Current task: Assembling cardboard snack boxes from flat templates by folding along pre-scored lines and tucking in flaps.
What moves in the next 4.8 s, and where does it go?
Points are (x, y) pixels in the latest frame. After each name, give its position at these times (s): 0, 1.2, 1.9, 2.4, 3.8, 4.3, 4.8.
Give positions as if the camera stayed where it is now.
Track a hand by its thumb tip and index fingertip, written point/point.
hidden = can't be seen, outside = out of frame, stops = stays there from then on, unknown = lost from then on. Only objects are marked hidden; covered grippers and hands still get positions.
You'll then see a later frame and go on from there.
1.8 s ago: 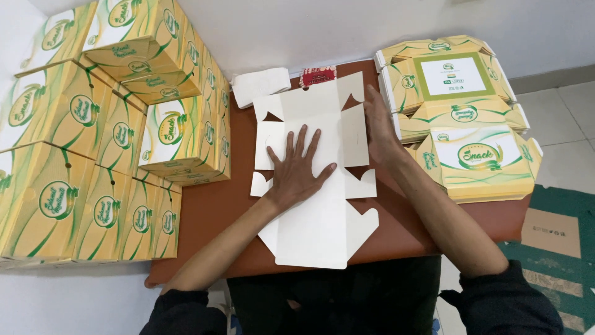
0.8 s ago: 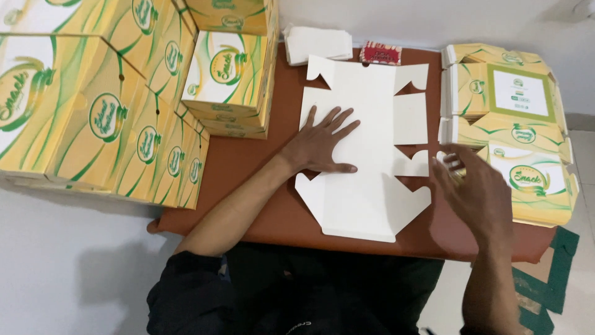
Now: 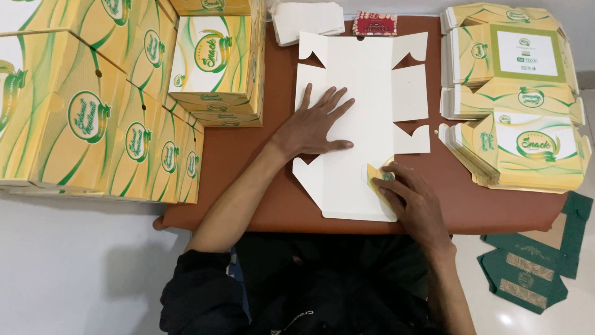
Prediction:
left hand: (353, 144)/(352, 100) (338, 186)/(315, 155) (364, 196)/(340, 159) (318, 181)/(300, 150) (356, 202)/(364, 173) (321, 159)/(290, 129) (357, 163)/(342, 139)
right hand: (380, 190)/(375, 183) (379, 187)/(372, 182) (372, 194)/(374, 181) (412, 187)/(404, 172) (397, 162)/(430, 127) (366, 166)/(369, 141) (367, 167)/(370, 141)

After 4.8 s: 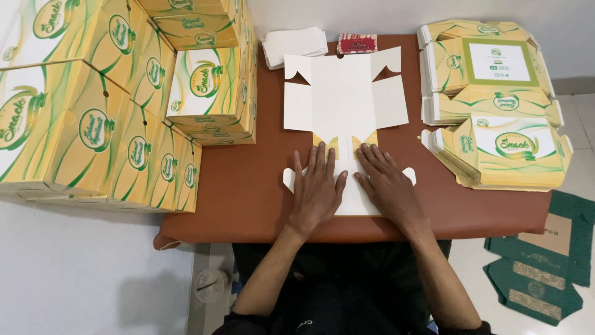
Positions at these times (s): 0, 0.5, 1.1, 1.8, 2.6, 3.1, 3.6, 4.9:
yellow and white cardboard snack box template: (345, 132) (346, 134) (343, 159) (342, 162) (366, 162) (350, 154) (348, 150) (352, 135)
left hand: (346, 171)/(332, 150) (323, 163)/(313, 138) (300, 181)/(290, 153) (306, 263)/(306, 189) (315, 188)/(292, 138) (311, 163)/(306, 141) (338, 162)/(324, 135) (350, 133)/(333, 103)
right hand: (356, 174)/(357, 150) (361, 178)/(358, 153) (392, 167)/(402, 140) (377, 265)/(376, 196) (419, 156)/(428, 148) (380, 143)/(384, 120) (364, 140)/(373, 116) (363, 112)/(360, 95)

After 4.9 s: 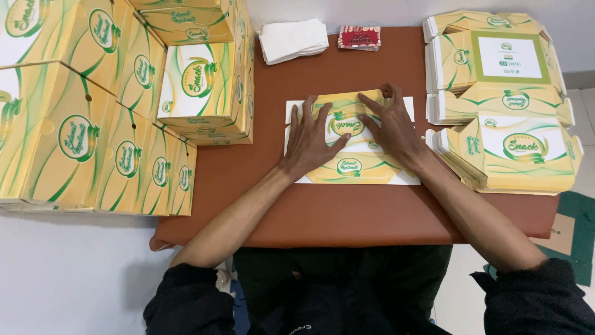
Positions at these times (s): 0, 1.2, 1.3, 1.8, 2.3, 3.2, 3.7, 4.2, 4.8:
yellow and white cardboard snack box template: (350, 140) (350, 139) (348, 129) (350, 116) (346, 113) (347, 126) (355, 126) (388, 118) (387, 125)
left hand: (348, 137)/(331, 105) (342, 148)/(316, 92) (338, 144)/(314, 90) (338, 127)/(312, 66) (301, 110)/(323, 126) (355, 156)/(353, 120) (344, 152)/(357, 121) (346, 185)/(360, 117) (326, 174)/(334, 109)
right hand: (362, 116)/(359, 97) (357, 148)/(367, 89) (356, 140)/(367, 82) (370, 126)/(390, 61) (416, 111)/(381, 123) (372, 110)/(370, 97) (389, 83)/(392, 72) (481, 112)/(473, 101) (441, 156)/(443, 132)

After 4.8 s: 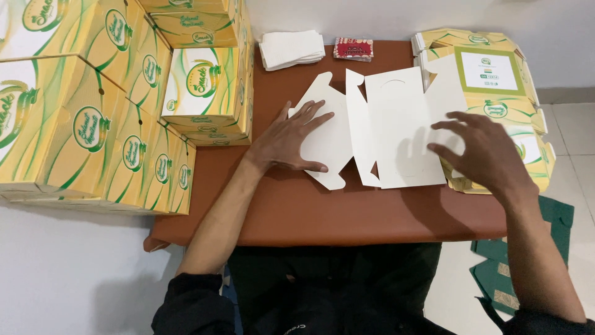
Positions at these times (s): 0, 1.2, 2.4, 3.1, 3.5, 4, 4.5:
yellow and white cardboard snack box template: (383, 128) (367, 123) (347, 165) (353, 139) (353, 140) (357, 130) (355, 127)
left hand: (325, 175)/(332, 113) (330, 176)/(336, 141) (294, 147)/(314, 142) (315, 136)/(317, 118) (328, 173)/(325, 156) (325, 175)/(325, 167) (322, 170)/(326, 148)
right hand: (433, 158)/(434, 135) (393, 167)/(376, 162) (365, 186)/(358, 159) (358, 164)/(363, 142) (398, 220)/(388, 199) (398, 172)/(397, 163) (358, 178)/(350, 160)

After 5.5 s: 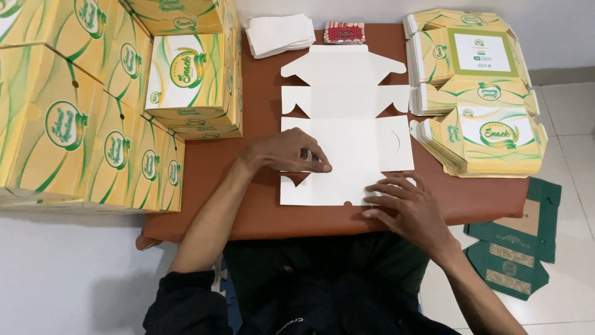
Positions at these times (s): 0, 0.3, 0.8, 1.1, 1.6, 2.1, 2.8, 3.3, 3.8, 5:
yellow and white cardboard snack box template: (345, 128) (341, 129) (341, 128) (340, 127) (339, 128) (339, 127) (340, 127) (340, 127) (338, 137) (378, 112)
left hand: (326, 170)/(324, 166) (321, 178)/(327, 161) (308, 145)/(316, 138) (297, 123)/(298, 121) (291, 100)/(289, 109) (316, 147)/(317, 128) (322, 141)/(335, 132) (301, 137)/(296, 132) (291, 145)/(294, 139) (328, 177)/(326, 160)
right hand: (365, 207)/(366, 200) (385, 172)/(394, 146) (361, 164)/(354, 148) (365, 160)/(355, 149) (362, 164)/(358, 149) (361, 164)/(357, 149) (362, 163)/(355, 141) (404, 119)/(400, 104) (390, 74)/(388, 75) (380, 144)/(375, 143)

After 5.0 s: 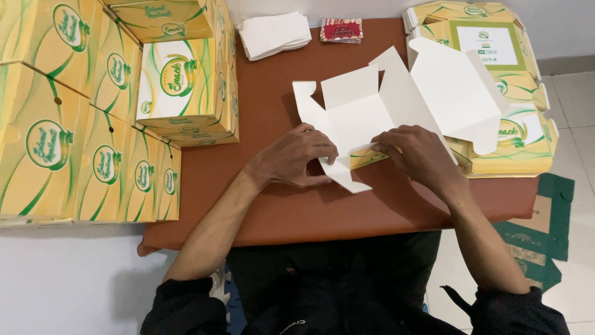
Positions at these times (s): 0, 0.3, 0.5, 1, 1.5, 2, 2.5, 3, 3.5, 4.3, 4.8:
yellow and white cardboard snack box template: (381, 114) (373, 109) (371, 110) (371, 107) (373, 106) (375, 105) (376, 106) (373, 104) (370, 104) (342, 122) (347, 128)
left hand: (329, 182)/(328, 165) (331, 155)/(319, 155) (324, 149)/(311, 152) (327, 147)/(335, 130) (335, 150)/(342, 129) (343, 151)/(349, 125) (345, 150)/(349, 128) (345, 152)/(351, 128) (339, 150)/(350, 130) (285, 108)/(304, 98) (323, 161)/(327, 145)
right hand: (384, 148)/(379, 146) (366, 143)/(361, 141) (362, 143)/(355, 139) (351, 148)/(348, 142) (356, 148)/(352, 140) (359, 147)/(354, 140) (418, 162)/(401, 143) (375, 147)/(378, 144) (369, 150)/(371, 141) (384, 154)/(378, 141) (395, 101)/(387, 93)

